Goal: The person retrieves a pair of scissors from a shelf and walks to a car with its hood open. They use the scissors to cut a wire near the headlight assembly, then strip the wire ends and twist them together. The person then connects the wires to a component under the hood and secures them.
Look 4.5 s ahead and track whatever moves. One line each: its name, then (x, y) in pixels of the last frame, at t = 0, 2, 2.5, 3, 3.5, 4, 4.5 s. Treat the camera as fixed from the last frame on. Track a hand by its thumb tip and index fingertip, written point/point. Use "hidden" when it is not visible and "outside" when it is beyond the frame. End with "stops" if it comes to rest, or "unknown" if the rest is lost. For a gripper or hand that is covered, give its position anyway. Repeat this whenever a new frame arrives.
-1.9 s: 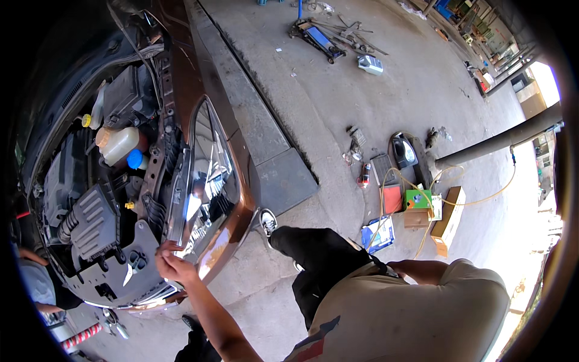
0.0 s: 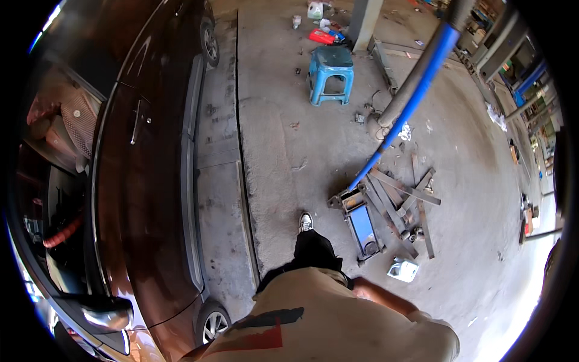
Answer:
left hand: (245, 305)/(246, 304) outside outside outside outside outside (164, 0)/(165, 0)
right hand: (353, 276)/(352, 279) (280, 5)/(281, 6) outside outside outside outside outside

